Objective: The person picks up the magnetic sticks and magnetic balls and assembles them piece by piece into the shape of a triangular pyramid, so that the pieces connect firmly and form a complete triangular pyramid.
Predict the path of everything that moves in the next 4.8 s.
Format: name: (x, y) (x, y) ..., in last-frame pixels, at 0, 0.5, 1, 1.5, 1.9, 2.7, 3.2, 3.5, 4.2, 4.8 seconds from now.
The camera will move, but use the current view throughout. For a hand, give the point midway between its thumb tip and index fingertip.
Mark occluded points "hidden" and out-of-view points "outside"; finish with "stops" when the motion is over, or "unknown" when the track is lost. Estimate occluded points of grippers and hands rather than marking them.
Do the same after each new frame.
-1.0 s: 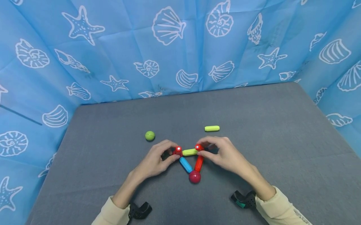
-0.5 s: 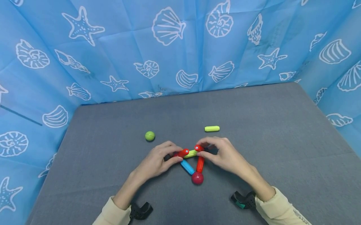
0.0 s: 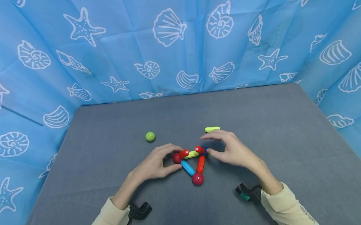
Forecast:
magnetic stick-and-ball triangle frame: (193, 162) (188, 152) stops
yellow-green magnetic stick: (212, 129) (213, 135) (211, 135) (201, 145) (200, 149) (196, 148) stops
left hand: (186, 159) (181, 163) (183, 166) (184, 166) (184, 166) (186, 148) (188, 149) (187, 149) (168, 139) (155, 134)
right hand: (208, 144) (214, 136) (213, 137) (205, 148) (202, 152) (198, 149) (196, 150) (196, 150) (195, 151) (197, 154)

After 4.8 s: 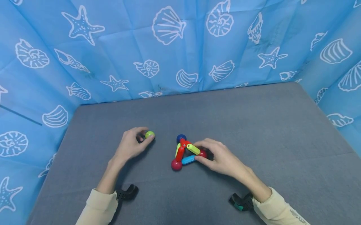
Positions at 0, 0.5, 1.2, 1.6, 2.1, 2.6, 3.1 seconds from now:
green magnetic ball: (149, 135) (150, 140) (174, 141) (184, 145) stops
left hand: (155, 134) (156, 141) (181, 142) (191, 146) (192, 146) (188, 145) (186, 145)

